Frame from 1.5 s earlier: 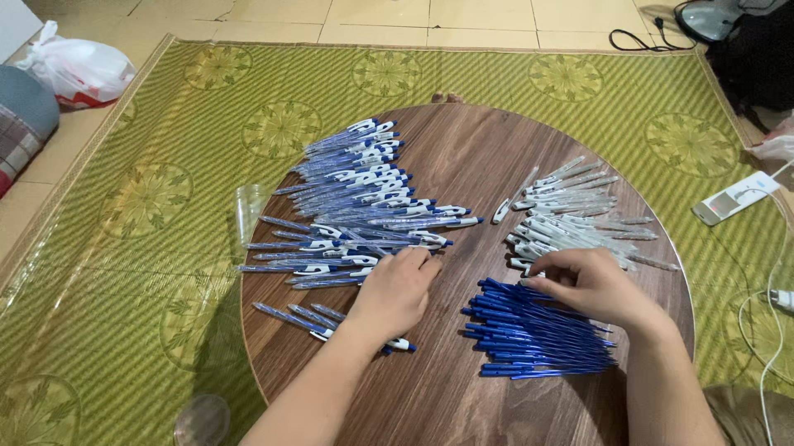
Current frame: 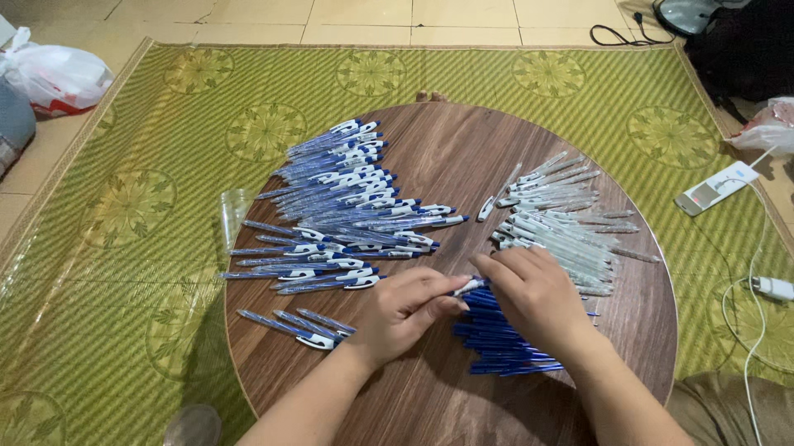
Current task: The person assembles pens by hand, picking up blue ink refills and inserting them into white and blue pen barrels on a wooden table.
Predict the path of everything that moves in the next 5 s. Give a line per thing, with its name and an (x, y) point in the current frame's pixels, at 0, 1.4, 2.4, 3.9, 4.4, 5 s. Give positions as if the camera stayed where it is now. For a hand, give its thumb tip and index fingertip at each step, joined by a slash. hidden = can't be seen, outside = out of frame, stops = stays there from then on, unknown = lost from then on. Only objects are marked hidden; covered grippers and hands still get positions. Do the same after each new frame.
clear pen barrel with white clip: (464, 287) (482, 279) (501, 285) (586, 220) hidden hidden
blue ink refill: hidden hidden (464, 292) (454, 272) (459, 269) (488, 255)
left hand: (454, 305)/(467, 281) (442, 261)/(436, 294) (456, 294)/(460, 288) (439, 281)/(436, 287) (443, 280)/(439, 286) (445, 282)/(459, 268)
right hand: (489, 274)/(477, 261) (480, 281)/(474, 269) (481, 297)/(517, 289) (551, 236)/(542, 219) (488, 271)/(475, 251) (527, 237)/(520, 237)

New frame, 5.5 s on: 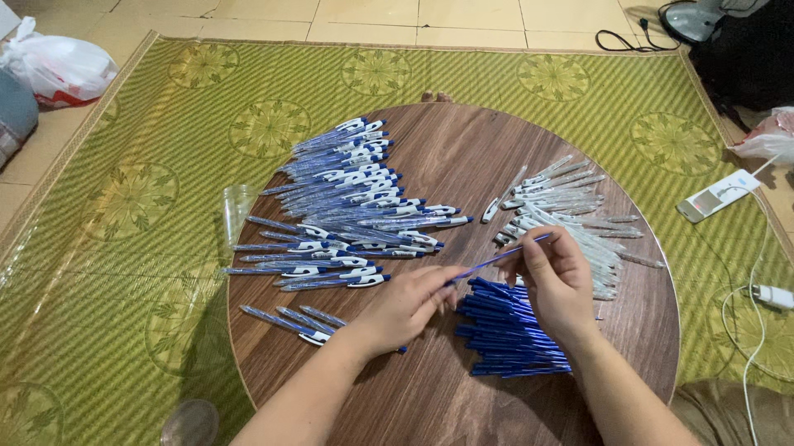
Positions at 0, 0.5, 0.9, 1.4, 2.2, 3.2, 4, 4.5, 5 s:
blue ink refill: (496, 259) (468, 294) hidden hidden hidden hidden hidden hidden hidden
clear pen barrel with white clip: hidden hidden hidden (406, 254) (447, 292) (497, 285) (524, 261) (535, 261) (532, 262)
left hand: (449, 285)/(468, 268) (468, 302)/(463, 296) (437, 261)/(435, 248) (414, 272)/(403, 249) (479, 290)/(453, 277) (447, 288)/(436, 283) (476, 305)/(480, 281) (473, 298)/(484, 307) (475, 299)/(475, 277)
right hand: (530, 240)/(524, 239) (473, 294)/(476, 293) (513, 311)/(513, 305) (505, 301)/(507, 289) (455, 316)/(449, 272) (520, 296)/(522, 289) (549, 238)/(549, 239) (570, 228)/(558, 238) (550, 240)/(554, 251)

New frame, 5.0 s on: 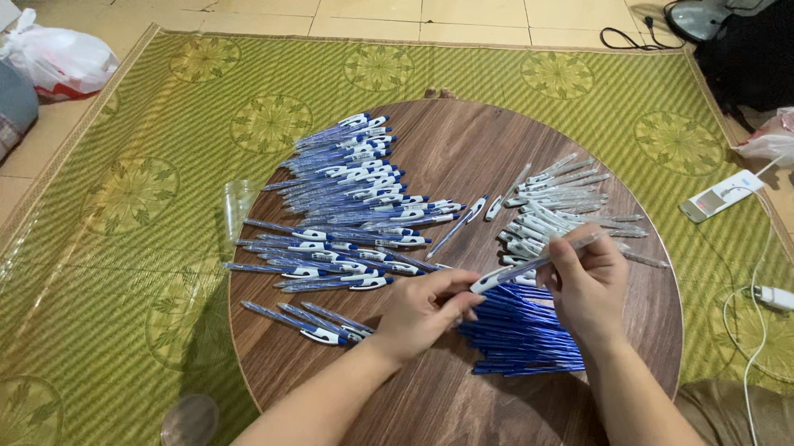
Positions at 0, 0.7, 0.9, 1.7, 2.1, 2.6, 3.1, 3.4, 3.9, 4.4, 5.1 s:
clear pen barrel with white clip: (536, 263) (537, 262) (546, 258) (540, 250) (550, 248) (627, 226) hidden hidden hidden hidden hidden
blue ink refill: hidden hidden hidden (473, 282) (475, 281) (494, 265) (495, 261) (489, 255) (476, 292) hidden hidden
clear pen barrel with white clip: (417, 263) (417, 263) (417, 263) (417, 263) (417, 263) (417, 263) (417, 263) (417, 263) (417, 263) (430, 268) (450, 271)
left hand: (479, 299)/(479, 277) (472, 291)/(489, 291) (471, 292)/(490, 286) (467, 288)/(483, 274) (464, 284)/(481, 277) (460, 282)/(473, 273) (458, 278)/(472, 270) (451, 273)/(465, 263) (471, 298)/(474, 270) (437, 283)/(439, 257) (445, 274)/(457, 274)
right hand: (555, 241)/(559, 252) (567, 232)/(556, 240) (579, 230)/(567, 237) (569, 224)/(616, 183) (491, 284)/(498, 255) (571, 231)/(589, 225) (553, 218)/(551, 207) (561, 223)/(550, 204) (492, 297)/(489, 296) (518, 312)/(521, 298) (512, 280)/(506, 259)

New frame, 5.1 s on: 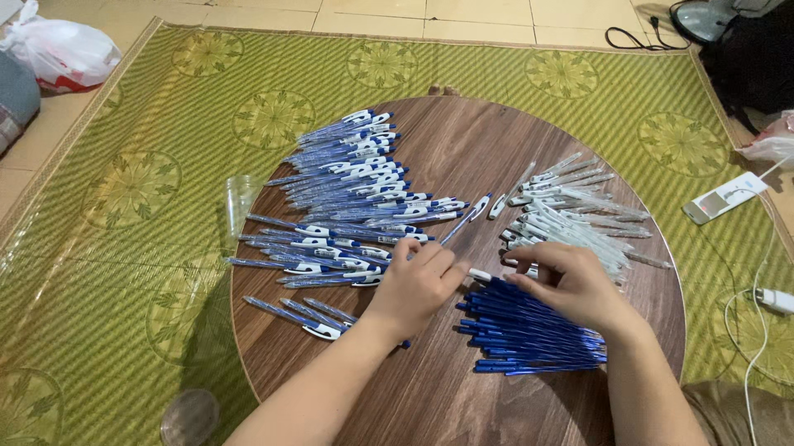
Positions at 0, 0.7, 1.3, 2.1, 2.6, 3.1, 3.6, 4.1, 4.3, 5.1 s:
clear pen barrel with white clip: (452, 269) (465, 273) (459, 267) (508, 273) (521, 269) (535, 276) (604, 223) hidden hidden hidden
blue ink refill: hidden hidden hidden (457, 273) (463, 268) (483, 280) (491, 270) (520, 318) hidden hidden
clear pen barrel with white clip: (463, 224) (463, 224) (463, 224) (463, 224) (463, 224) (463, 224) (463, 224) (463, 224) (463, 224) (511, 231)
left hand: (446, 272)/(459, 272) (463, 284)/(477, 272) (454, 259)/(475, 255) (457, 258)/(447, 291) (463, 271)/(459, 245) (469, 280)/(487, 275) (456, 280)/(476, 273) (491, 327)/(506, 320) (502, 318)/(501, 295) (447, 250)/(444, 262)
right hand: (513, 279)/(507, 258) (516, 267)/(509, 246) (515, 265)/(499, 249) (508, 271)/(510, 271) (505, 273)/(501, 259) (500, 288)/(529, 279) (576, 226)/(586, 214) (572, 235)/(558, 211) (567, 233)/(557, 211) (535, 241)/(521, 237)

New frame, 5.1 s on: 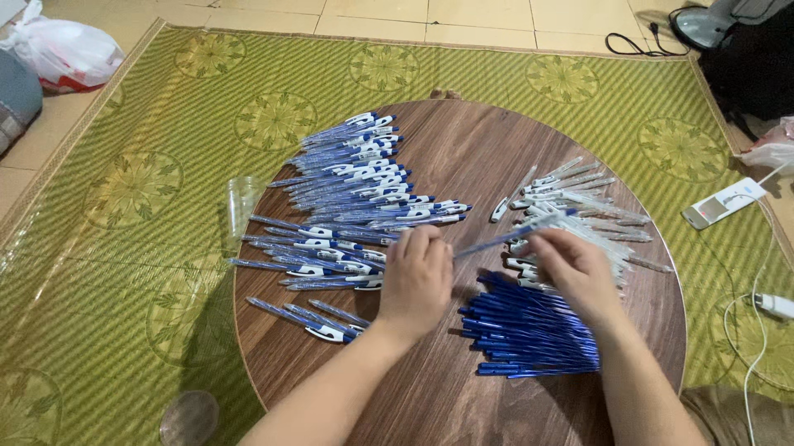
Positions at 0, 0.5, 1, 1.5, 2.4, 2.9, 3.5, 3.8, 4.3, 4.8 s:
clear pen barrel with white clip: (514, 233) (514, 242) (507, 293) (503, 286) (524, 283) (524, 281) (523, 275) (542, 268) (591, 238) (578, 254)
blue ink refill: hidden hidden hidden (463, 274) (485, 284) (476, 292) (469, 291) (480, 283) (489, 257) (480, 256)
left hand: (448, 252)/(445, 264) (479, 273)/(484, 249) (481, 287)/(472, 283) (461, 260)/(452, 280) (472, 283)/(486, 278) (485, 300)/(486, 293) (482, 296)/(482, 294) (476, 289)/(477, 288) (461, 268)/(460, 273) (458, 265)/(458, 265)
right hand: (536, 244)/(522, 240) (522, 260)/(505, 239) (495, 296)/(485, 292) (489, 292)/(482, 276) (497, 291)/(523, 288) (486, 302)/(510, 287) (487, 297)/(502, 280) (502, 288)/(515, 274) (574, 235)/(572, 207) (505, 271)/(498, 243)

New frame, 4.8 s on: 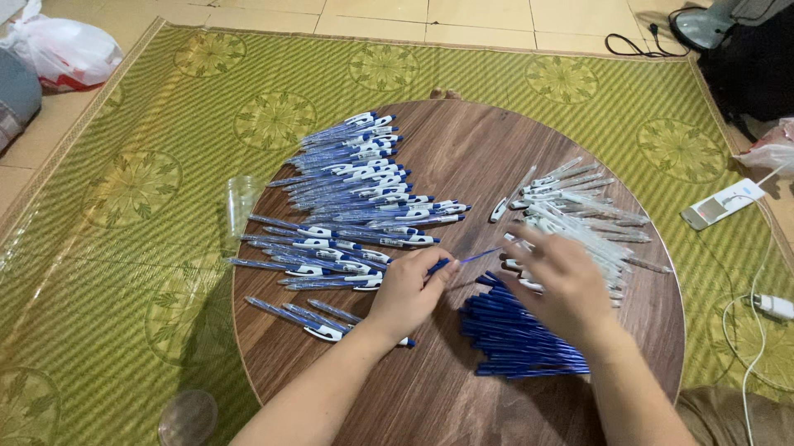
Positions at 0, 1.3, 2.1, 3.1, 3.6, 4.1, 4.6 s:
blue ink refill: (478, 255) (486, 299) hidden hidden hidden hidden hidden
clear pen barrel with white clip: (390, 240) (390, 240) (405, 249) (453, 265) (503, 272) (516, 285) (524, 283)
blue ink refill: hidden hidden hidden hidden (447, 260) (458, 290) (474, 286)
left hand: (456, 264)/(455, 264) (444, 273)/(451, 279) (430, 258)/(422, 249) (461, 265)/(455, 264) (436, 250)/(431, 263) (481, 290)/(487, 273) (469, 285)/(482, 279)
right hand: (503, 271)/(495, 243) (481, 303)/(468, 292) (509, 296)/(508, 286) (494, 282)/(478, 265) (493, 279)/(493, 260) (482, 296)/(511, 286) (494, 291)/(533, 284)

